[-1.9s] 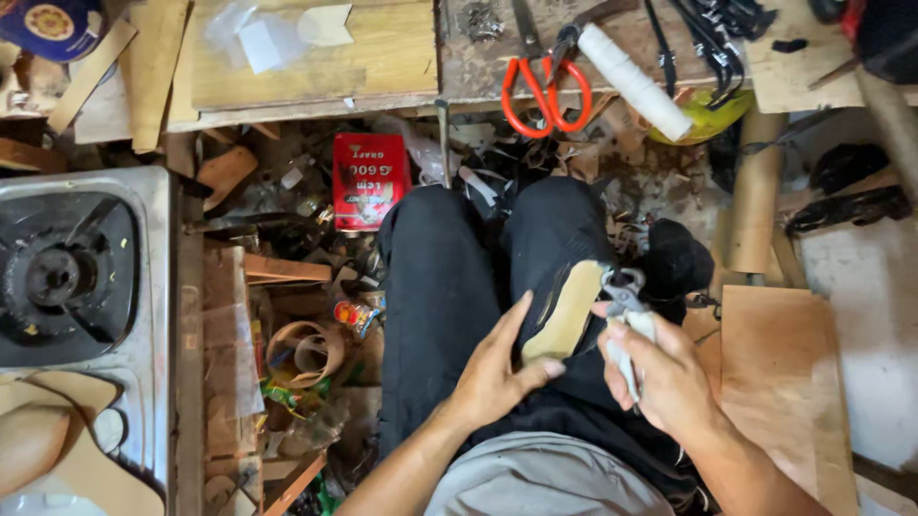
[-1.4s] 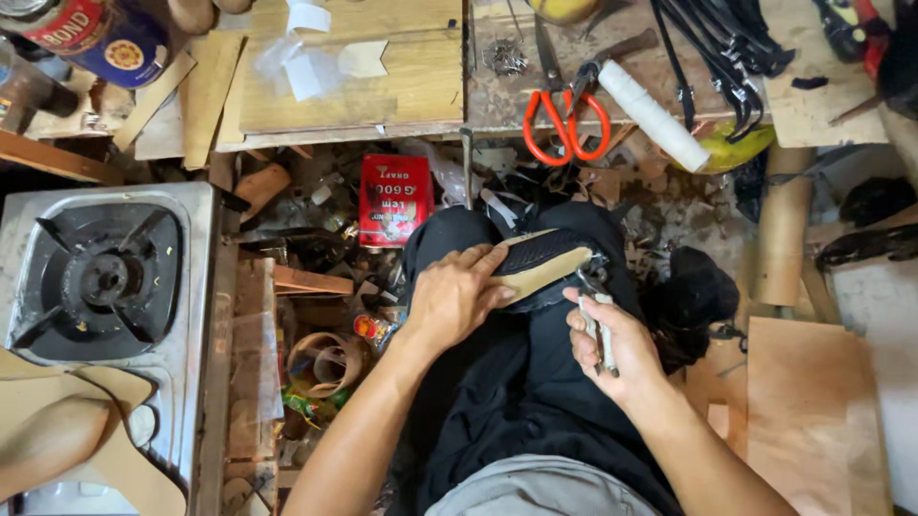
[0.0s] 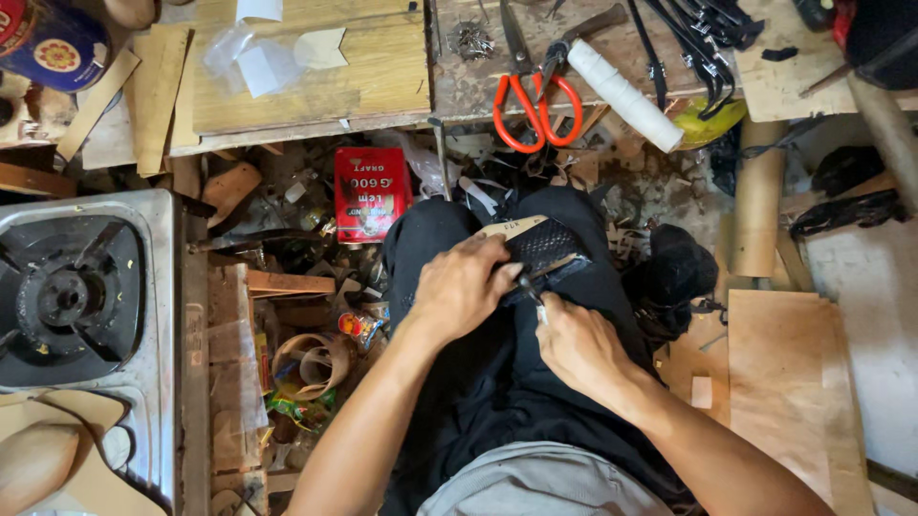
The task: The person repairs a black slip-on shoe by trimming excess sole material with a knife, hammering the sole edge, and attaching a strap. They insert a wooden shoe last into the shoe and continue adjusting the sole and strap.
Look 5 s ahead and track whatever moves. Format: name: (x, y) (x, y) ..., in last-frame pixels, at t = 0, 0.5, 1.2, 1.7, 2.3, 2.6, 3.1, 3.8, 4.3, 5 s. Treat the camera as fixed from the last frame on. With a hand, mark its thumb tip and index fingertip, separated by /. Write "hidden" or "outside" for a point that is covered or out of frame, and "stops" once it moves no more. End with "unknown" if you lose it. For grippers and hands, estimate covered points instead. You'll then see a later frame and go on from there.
black woven slip-on shoe on a wooden last: (519, 254) (531, 253) (516, 248) (499, 260) (492, 268) (489, 262) (501, 253) (503, 249) stops
white-handled lasting pincers: (536, 301) (570, 299) (568, 273) (537, 298) (510, 337) (505, 322) (508, 305) (527, 310) (522, 313) (539, 292)
left hand: (513, 273)/(505, 252) (533, 278)/(532, 239) (511, 254)/(515, 226) (465, 278)/(469, 245) (457, 322)/(459, 288) (459, 299)/(462, 267) (461, 291)/(475, 245) (472, 299)/(484, 252) (475, 299)/(489, 254) (487, 279)/(500, 236)
right hand: (546, 321)/(547, 303) (568, 306)/(560, 294) (552, 275)/(561, 271) (535, 316)/(532, 322) (508, 350)/(495, 328) (506, 335)/(510, 331) (507, 320)/(512, 317) (524, 325)/(517, 301) (533, 325)/(515, 308) (539, 305)/(538, 287)

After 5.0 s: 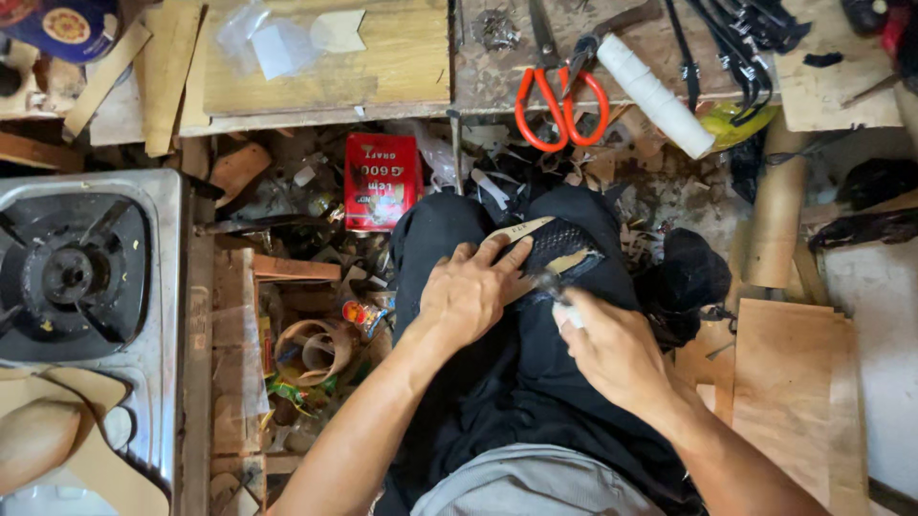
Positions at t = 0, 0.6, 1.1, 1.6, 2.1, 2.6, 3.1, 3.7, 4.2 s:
black woven slip-on shoe on a wooden last: (531, 255) (528, 260) (500, 258) (524, 287) (514, 295) (509, 300) (513, 297) (499, 289) (504, 278)
white-handled lasting pincers: (562, 304) (580, 291) (603, 321) (562, 351) (522, 363) (519, 364) (498, 372) (505, 392) (526, 34)
left hand: (509, 287)/(524, 243) (501, 286)/(520, 241) (588, 254)/(598, 217) (475, 325)/(475, 291) (471, 355)/(484, 309) (463, 355)/(477, 308) (451, 353)/(469, 313) (442, 344)/(460, 302) (463, 336)/(464, 298)
right hand: (562, 318)/(561, 299) (570, 295)/(577, 290) (591, 329)/(587, 344) (563, 365)/(553, 347) (530, 384)/(521, 332) (521, 376)/(519, 338) (495, 387)/(480, 373) (518, 400)/(494, 363) (522, 54)/outside

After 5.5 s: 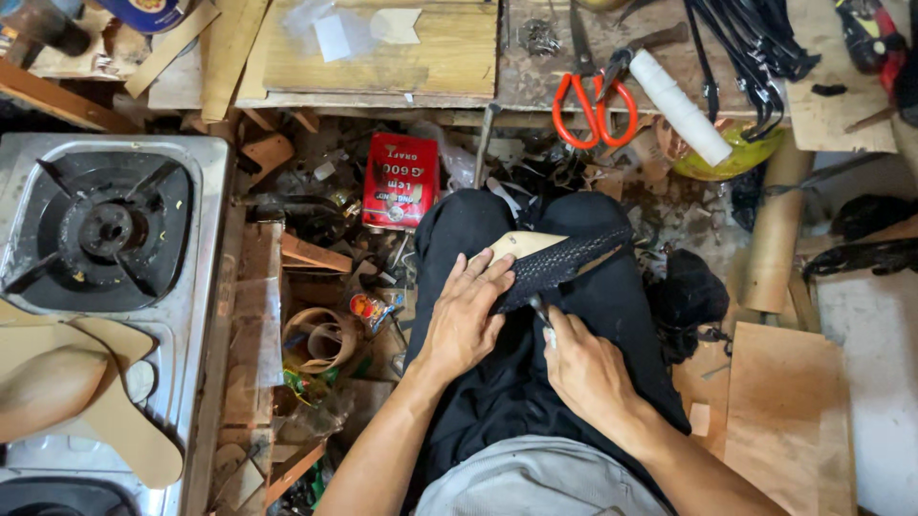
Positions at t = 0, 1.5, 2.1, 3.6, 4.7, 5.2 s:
black woven slip-on shoe on a wooden last: (542, 262) (579, 251) (584, 239) (552, 234) (605, 287) (603, 382)
white-handled lasting pincers: (546, 325) (596, 306) (611, 289) (548, 273) (680, 295) (658, 318)
left hand: (497, 318)/(511, 276) (570, 274)/(575, 231) (584, 257)/(575, 229) (479, 264)/(491, 231) (568, 351)/(529, 296) (614, 412)/(623, 328)
right hand: (548, 339)/(550, 308) (591, 319)/(586, 304) (607, 298)/(614, 300) (546, 278)/(557, 277) (655, 294)/(647, 312) (631, 332)/(621, 329)

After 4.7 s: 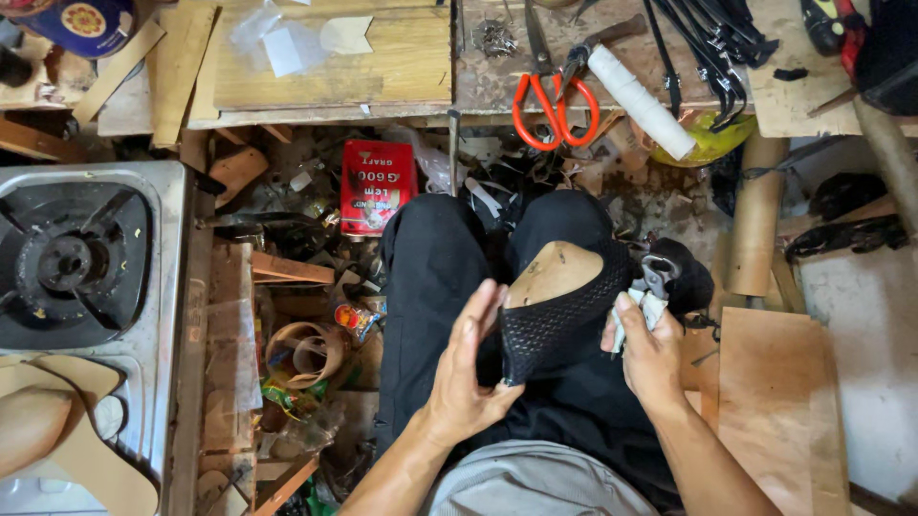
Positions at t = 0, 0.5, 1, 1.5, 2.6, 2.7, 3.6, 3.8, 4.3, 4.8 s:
black woven slip-on shoe on a wooden last: (556, 304) (563, 399) (557, 439) (499, 342) (523, 357) (521, 358) (507, 364) (503, 358) (502, 341) (507, 347)
white-handled lasting pincers: (645, 298) (622, 325) (571, 331) (565, 364) (574, 349) (567, 350) (534, 336) (550, 328) (542, 324) (539, 309)
left hand: (528, 368)/(473, 322) (566, 438)/(567, 352) (541, 435)/(564, 394) (465, 273)/(486, 280) (517, 272)/(533, 281) (516, 273)/(531, 284) (508, 289)/(509, 292) (487, 273)/(499, 283) (506, 310)/(503, 244) (510, 316)/(515, 249)
right hand: (621, 299)/(614, 318) (596, 340)/(587, 338) (551, 345)/(545, 342) (563, 377)/(544, 369) (565, 363)/(556, 362) (559, 364)/(550, 351) (527, 345)/(537, 344) (552, 351)/(550, 347) (537, 339)/(536, 341) (560, 340)/(545, 286)

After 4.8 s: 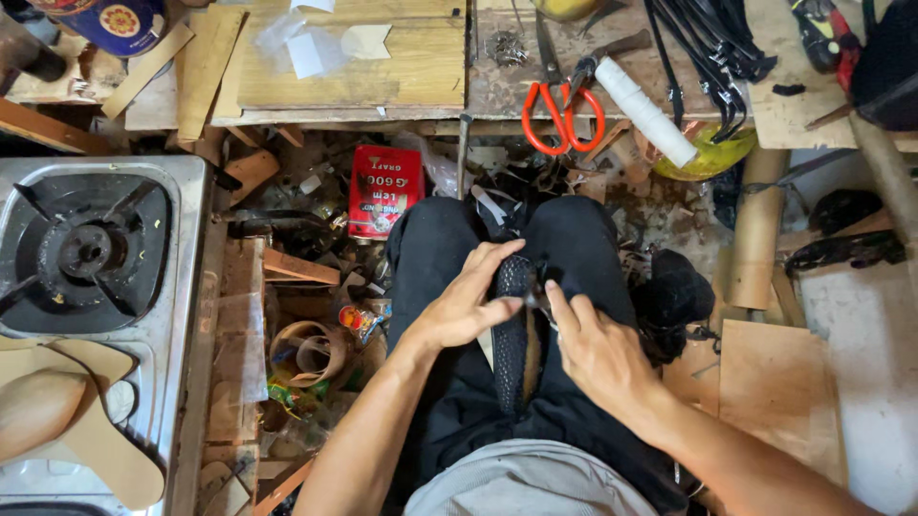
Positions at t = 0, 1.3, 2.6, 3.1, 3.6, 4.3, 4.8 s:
black woven slip-on shoe on a wooden last: (514, 338) (522, 335) (513, 338) (502, 335) (484, 280) (498, 284) (504, 291)
white-handled lasting pincers: (545, 304) (558, 306) (598, 361) (534, 337) (520, 318) (505, 339) (506, 349)
left hand: (517, 309)/(523, 245) (532, 290)/(543, 253) (495, 248)/(513, 264) (469, 248)/(493, 260) (471, 289)/(470, 251) (474, 311)/(475, 268) (476, 314)/(480, 278)
right hand: (564, 334)/(551, 281) (564, 328)/(564, 278) (552, 349)/(558, 341) (523, 342)/(535, 337) (519, 330)/(512, 310) (507, 352)/(504, 303) (503, 361)/(503, 315)

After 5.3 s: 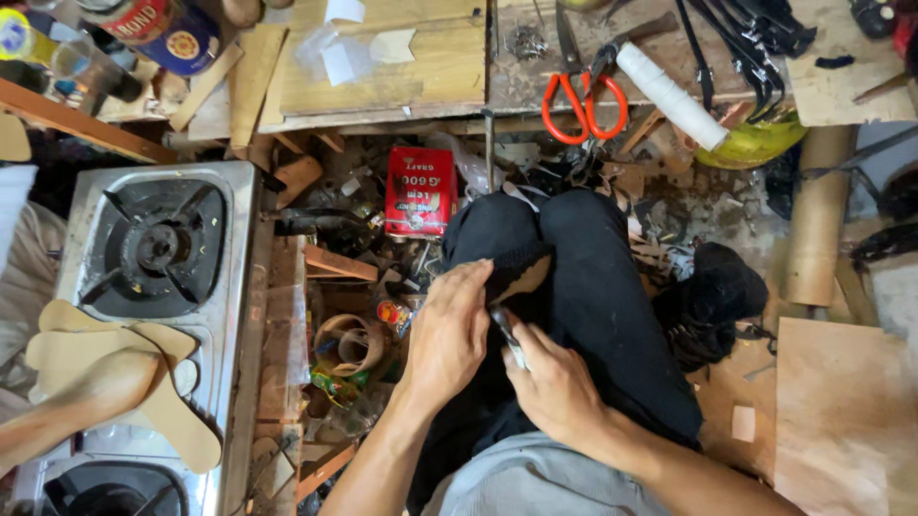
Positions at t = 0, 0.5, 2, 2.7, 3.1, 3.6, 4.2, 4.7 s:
black woven slip-on shoe on a wooden last: (508, 275) (506, 275) (520, 238) stops
white-handled lasting pincers: (512, 341) (518, 336) (586, 356) stops
hammer with white-wrapped handle: (658, 83) (658, 83) (658, 83) (637, 66) (648, 65) (546, 286) (604, 352) (531, 294)
left hand: (476, 305)/(484, 266) (481, 306)/(485, 272) (467, 249)/(475, 235) (483, 273)/(469, 232) (484, 274)/(459, 226) stops
right hand: (511, 356)/(507, 319) (515, 351)/(517, 345) (497, 281)/(482, 248) (631, 86)/(637, 44) (637, 81)/(640, 36) (517, 307)/(515, 290) (508, 328)/(510, 295) (498, 298)/(499, 266)

